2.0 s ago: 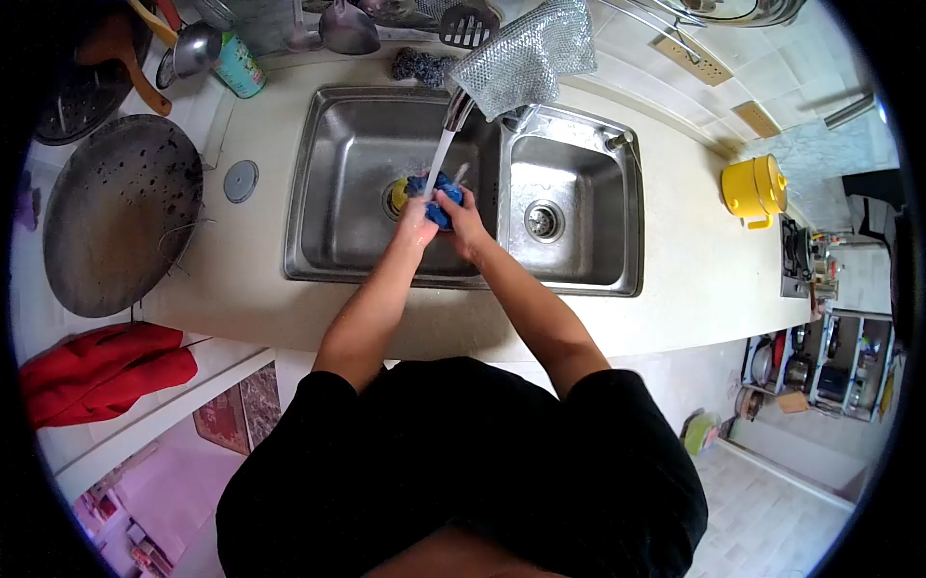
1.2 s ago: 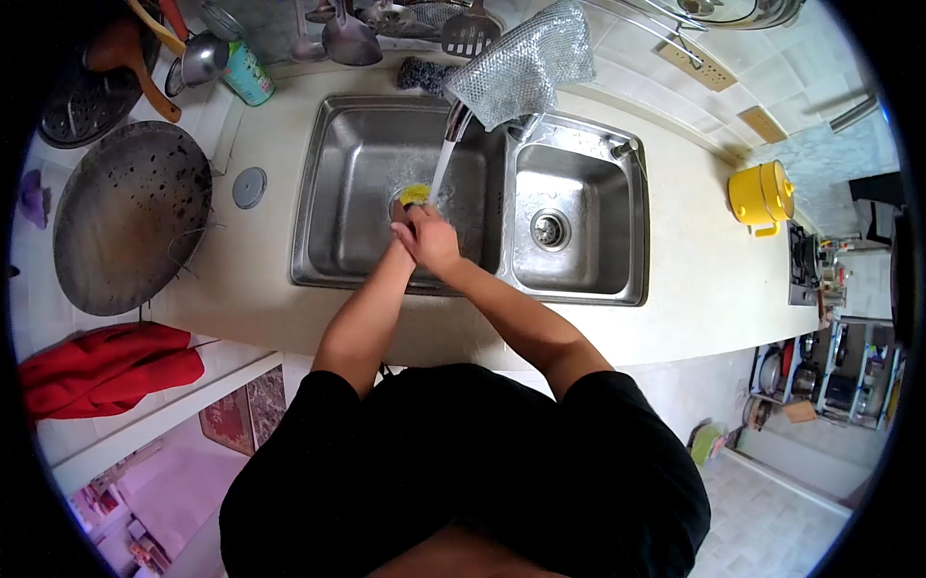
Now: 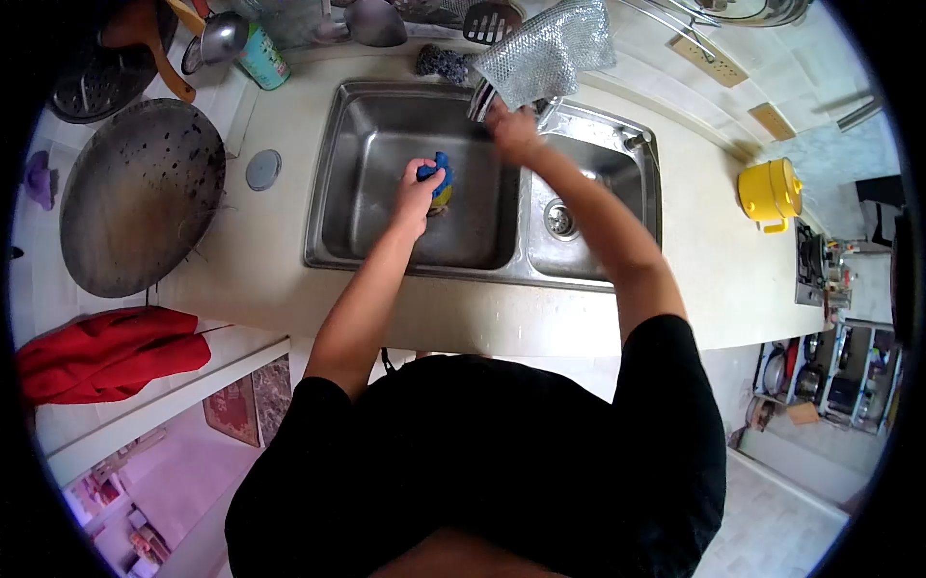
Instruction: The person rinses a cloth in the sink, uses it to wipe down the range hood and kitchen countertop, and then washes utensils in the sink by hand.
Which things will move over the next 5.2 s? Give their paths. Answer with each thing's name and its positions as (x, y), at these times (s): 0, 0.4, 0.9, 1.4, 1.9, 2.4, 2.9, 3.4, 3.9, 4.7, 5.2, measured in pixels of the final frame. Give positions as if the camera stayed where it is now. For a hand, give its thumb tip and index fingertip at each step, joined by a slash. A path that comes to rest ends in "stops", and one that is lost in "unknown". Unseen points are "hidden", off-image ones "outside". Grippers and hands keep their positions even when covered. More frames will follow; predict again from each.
blue cloth: (435, 172) (409, 178) (421, 210) (462, 232) (469, 217) (473, 202) (492, 248) (477, 208) (497, 216) (514, 243) (523, 258)
left hand: (442, 170)/(432, 166) (386, 170)/(380, 160) (395, 179)/(427, 188) (425, 239)/(467, 211) (461, 226)/(457, 217) (466, 227)/(462, 169) (467, 219)/(493, 204) (482, 217)/(484, 195) (491, 200)/(507, 164) (511, 261)/(508, 252) (524, 251)/(521, 232)
right hand: (492, 149)/(485, 110) (437, 192)/(438, 180) (427, 242)/(452, 192) (447, 225)/(447, 219) (474, 227)/(483, 221) (488, 215)/(493, 202) (467, 262)/(474, 263) (494, 209)/(494, 196) (479, 224)/(479, 212) (510, 243)/(506, 221) (522, 278)/(531, 246)

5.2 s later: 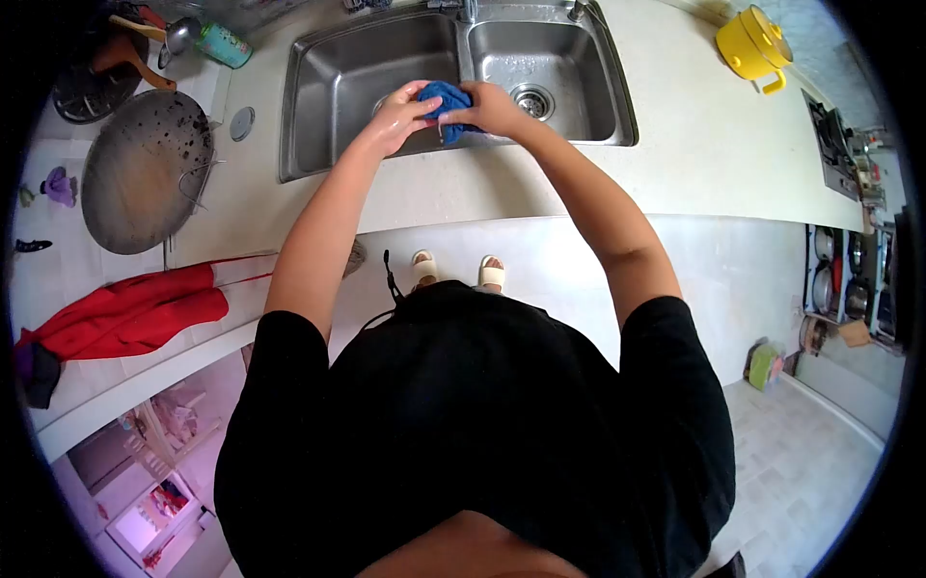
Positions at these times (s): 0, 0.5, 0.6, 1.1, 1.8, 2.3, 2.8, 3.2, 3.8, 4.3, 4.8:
blue cloth: (446, 107) (538, 176) (441, 158) (453, 205) (280, 211) (298, 152) (346, 142) (327, 133) (331, 131) (477, 117) (760, 308)
left hand: (436, 93)/(439, 85) (353, 125)/(362, 124) (332, 125)/(342, 124) (273, 157)/(282, 154) (236, 172)/(246, 168) (272, 132)/(301, 119) (310, 176)/(312, 105) (319, 150)/(331, 119) (328, 147)/(328, 136) (359, 129)/(345, 95) (772, 279)/(768, 256)
right hand: (449, 124)/(457, 99) (537, 176)/(551, 185) (443, 169)/(453, 164) (450, 198)/(470, 204) (289, 213)/(286, 204) (292, 141)/(316, 132) (318, 170)/(330, 166) (328, 159)/(333, 151) (328, 119)/(331, 112) (452, 124)/(469, 118) (772, 309)/(757, 301)

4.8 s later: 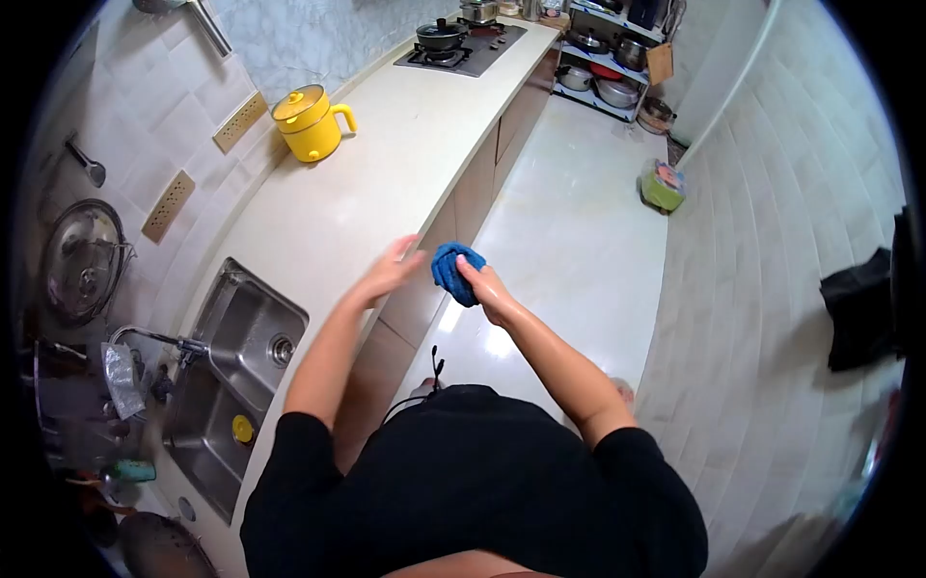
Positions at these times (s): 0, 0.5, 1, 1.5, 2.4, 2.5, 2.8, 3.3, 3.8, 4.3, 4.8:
blue cloth: (456, 272) (560, 132) (576, 76) (553, 3) outside outside outside outside outside outside outside
left hand: (422, 254)/(416, 240) (551, 150)/(545, 137) (575, 48)/(577, 54) outside (432, 10)/(427, 13) (439, 6)/(433, 8) outside/(444, 0) (472, 3)/(467, 6) (474, 1)/(469, 5) outside/(472, 0) outside
right hand: (459, 257)/(449, 271) (570, 109)/(568, 122) (605, 56)/(603, 62) (555, 7)/(546, 3) outside outside outside outside outside outside outside

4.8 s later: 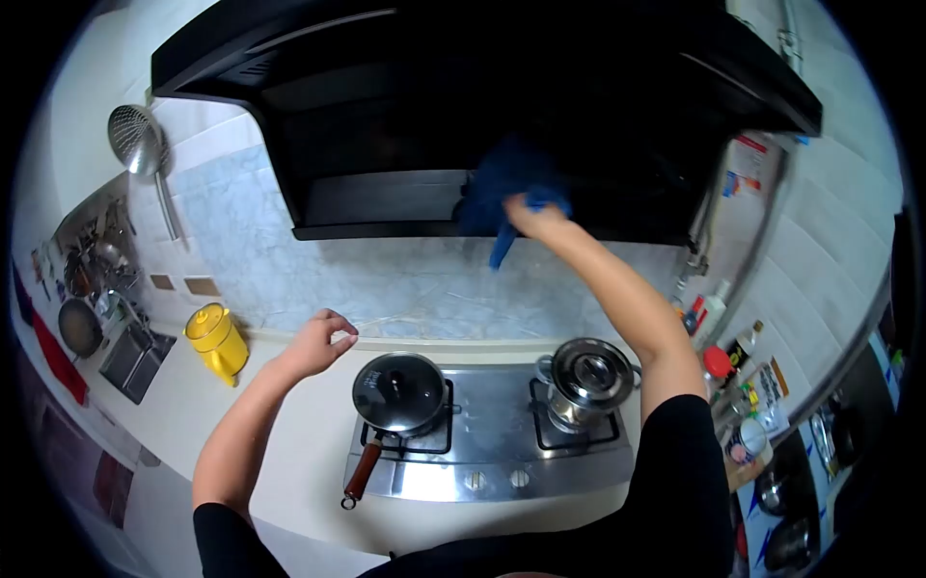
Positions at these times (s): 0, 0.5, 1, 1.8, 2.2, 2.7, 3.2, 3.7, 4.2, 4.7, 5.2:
blue cloth: (514, 189) (293, 144) (642, 108) (690, 92) (328, 114) (690, 175) (289, 174) (545, 207) (567, 209) (337, 207) (631, 210)
left hand: (352, 341)/(352, 335) (319, 291)/(316, 290) (283, 318)/(281, 315) (319, 351)/(319, 346) (369, 280)/(368, 276) (301, 225)/(296, 223) (248, 256)/(246, 252) (312, 284)/(310, 282) (285, 307)/(282, 303) (301, 234)/(306, 216) (363, 153)/(405, 130)
right hand: (512, 195)/(515, 184) (298, 168)/(282, 145) (591, 110)/(600, 99) (676, 108)/(683, 84) (337, 135)/(323, 117) (665, 158)/(677, 152) (289, 174)/(285, 160) (559, 209)/(564, 200) (548, 212)/(550, 193) (325, 202)/(324, 185) (624, 216)/(625, 209)

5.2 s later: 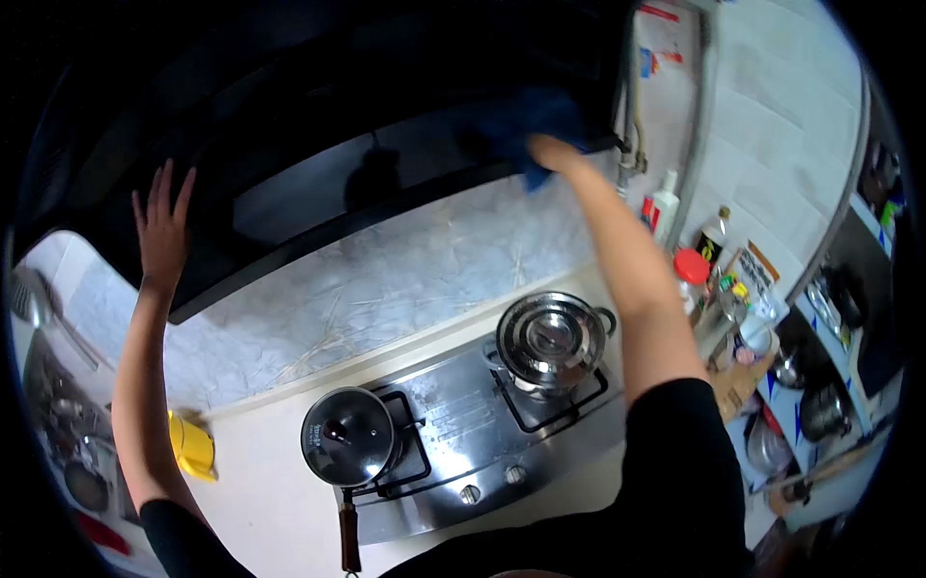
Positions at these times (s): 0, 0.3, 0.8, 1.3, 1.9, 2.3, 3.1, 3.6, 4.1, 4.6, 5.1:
blue cloth: (531, 127) (582, 124) (347, 71) (204, 152) (545, 56) (139, 221) (420, 86) (561, 83) (523, 201) (308, 335) (218, 150)
black glass range hood flap: (376, 69) (341, 67) (289, 36) (333, 25) (274, 34) (261, 39) (329, 31) (329, 53) (317, 94) stops
left hand: (168, 213)/(192, 164) (136, 235)/(137, 202) (107, 174)/(100, 170) (101, 184)/(97, 179) (108, 170)/(99, 169) (106, 167)/(97, 166) (106, 177)/(97, 176) (117, 210)/(109, 204) (158, 221)/(154, 210) (276, 315)/(305, 304) (170, 403)/(159, 370)
right hand: (525, 137)/(524, 128) (559, 122)/(561, 112) (288, 82)/(311, 81) (186, 177)/(173, 146) (475, 47)/(484, 32) (116, 188)/(117, 160) (458, 100)/(449, 87) (552, 86)/(550, 81) (526, 204)/(518, 163) (332, 255)/(339, 208) (216, 183)/(187, 156)

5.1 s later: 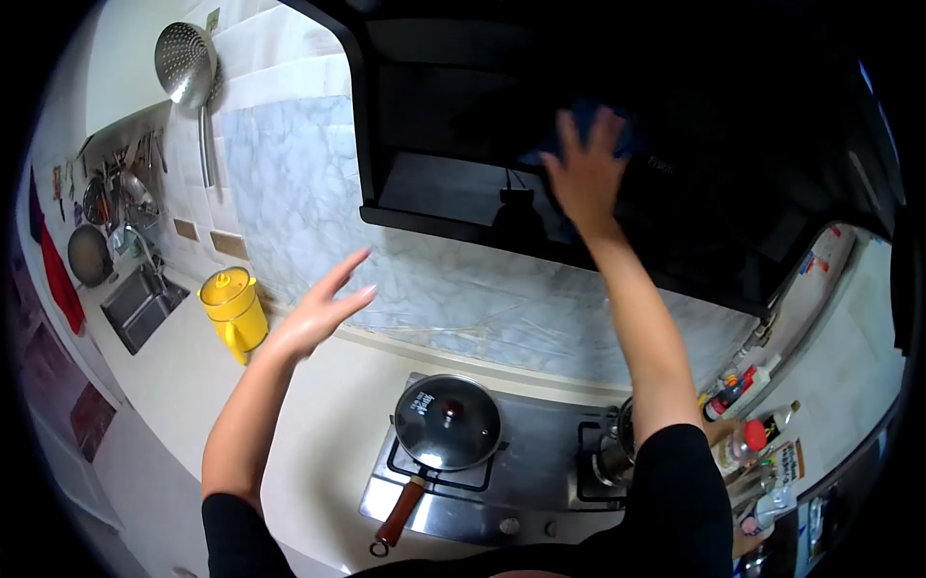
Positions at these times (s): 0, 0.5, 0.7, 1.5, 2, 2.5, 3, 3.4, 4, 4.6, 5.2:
blue cloth: (586, 137) (549, 155) (730, 192) (612, 282) (417, 241) (710, 310) (726, 422) (415, 573) (213, 505) (273, 502) (235, 441)
left hand: (372, 289)/(367, 248) (283, 393)/(290, 379) (291, 425)/(292, 409) (289, 447)/(293, 442) (321, 454)/(323, 446) (315, 503)/(307, 494) outside outside (155, 553)/(161, 551) (207, 448)/(205, 437) (200, 429)/(200, 427)
right hand: (556, 155)/(560, 116) (541, 173)/(518, 145) (719, 195)/(732, 169) (601, 297)/(589, 288) (409, 245)/(392, 241) (715, 313)/(698, 298) (741, 423)/(765, 399) outside/(411, 568) (216, 522)/(205, 500) (279, 521)/(273, 498) (236, 456)/(235, 433)

